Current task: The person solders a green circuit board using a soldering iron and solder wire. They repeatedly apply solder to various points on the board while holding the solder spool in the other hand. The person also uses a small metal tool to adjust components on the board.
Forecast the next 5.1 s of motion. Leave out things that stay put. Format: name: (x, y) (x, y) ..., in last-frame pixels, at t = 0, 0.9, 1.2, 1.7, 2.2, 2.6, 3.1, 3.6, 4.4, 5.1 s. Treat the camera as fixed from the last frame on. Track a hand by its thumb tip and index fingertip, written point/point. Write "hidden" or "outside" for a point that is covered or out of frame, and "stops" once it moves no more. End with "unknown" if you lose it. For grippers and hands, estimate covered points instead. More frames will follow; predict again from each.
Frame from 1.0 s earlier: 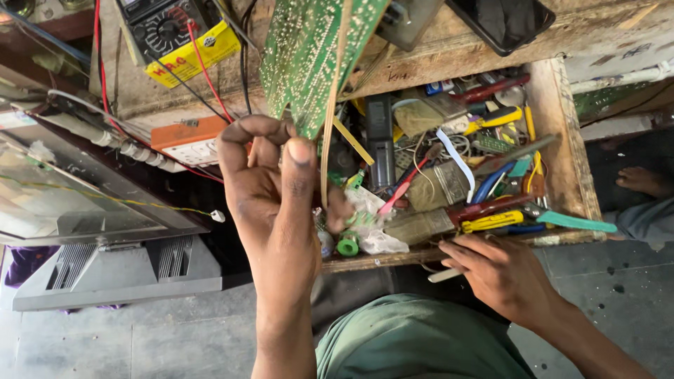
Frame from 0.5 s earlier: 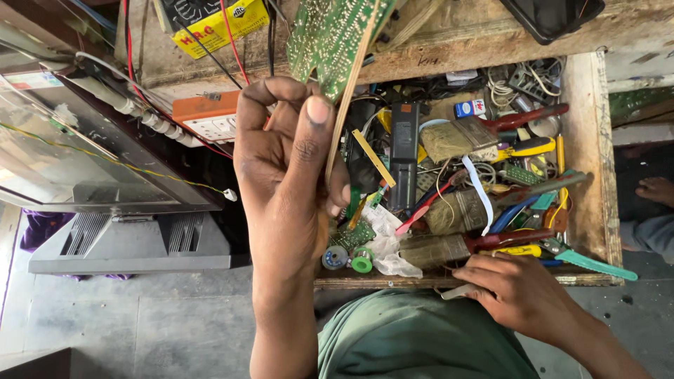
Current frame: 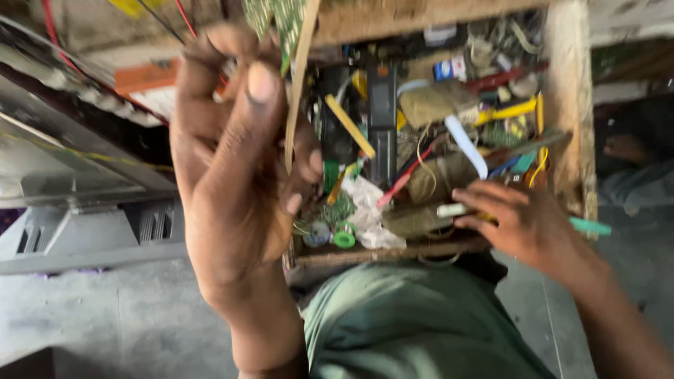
large green circuit board: (282, 16) outside outside outside outside (369, 3) (398, 5) (398, 5) outside (385, 6)
wooden tool drawer: (432, 142) (432, 142) (432, 142) (432, 142) (470, 147) (490, 104) (465, 102) (446, 100) stops
thin wooden stick: (301, 68) (393, 66) (426, 79) (464, 114) (372, 114) (364, 140) (424, 142) (438, 146) (423, 127) (427, 151)
small flat metal tool: (453, 211) (440, 177) hidden hidden hidden hidden hidden hidden hidden hidden
left hand: (254, 82)/(251, 63) (333, 142)/(313, 87) (375, 172)/(354, 129) (424, 174)/(403, 118) (311, 188)/(322, 123) (333, 184)/(336, 139) (406, 198)/(381, 141) (412, 188)/(381, 138) (389, 178)/(364, 116) (388, 213)/(368, 138)
right hand: (462, 225)/(455, 194) (456, 194)/(449, 163) (444, 188)/(436, 162) (438, 201)/(429, 187) (467, 232)/(472, 218) (470, 177)/(471, 160) (477, 158)/(487, 136) (540, 113)/(558, 103) (544, 62)/(544, 61) (549, 87)/(542, 84)

